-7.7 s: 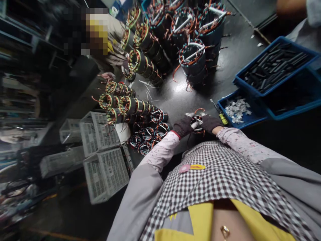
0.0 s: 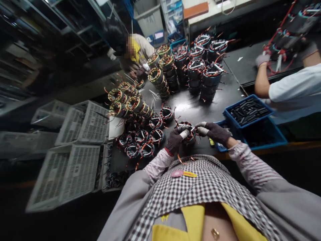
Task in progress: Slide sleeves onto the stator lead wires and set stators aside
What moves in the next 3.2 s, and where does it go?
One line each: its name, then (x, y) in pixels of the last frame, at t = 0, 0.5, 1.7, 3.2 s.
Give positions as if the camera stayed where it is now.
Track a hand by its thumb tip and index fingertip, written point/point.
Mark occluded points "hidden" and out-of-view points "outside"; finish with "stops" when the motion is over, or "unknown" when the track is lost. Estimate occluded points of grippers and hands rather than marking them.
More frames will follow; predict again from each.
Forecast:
left hand: (192, 131)/(190, 129) (189, 128)/(188, 127) (188, 125)/(182, 124) (184, 130)/(176, 123)
right hand: (196, 129)/(194, 131) (200, 131)/(198, 128) (200, 132)/(198, 132) (201, 137)/(201, 137)

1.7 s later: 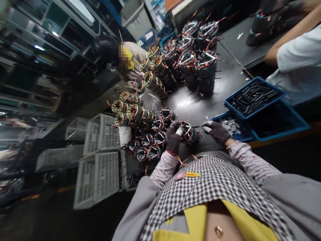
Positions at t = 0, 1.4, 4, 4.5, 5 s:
left hand: (185, 125)/(180, 124) (184, 130)/(176, 122) (189, 138)/(191, 132) (184, 136)/(187, 130) (182, 132)/(185, 124)

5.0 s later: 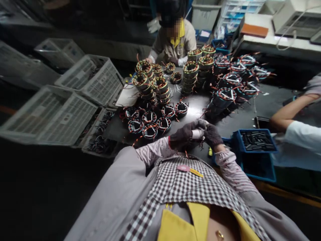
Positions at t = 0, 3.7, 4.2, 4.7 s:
black stator with red leads and white sleeves: (197, 136) (171, 135) stops
right hand: (195, 126)/(195, 123) (184, 129)/(183, 133) (191, 133)/(190, 133) (193, 134)/(193, 134)

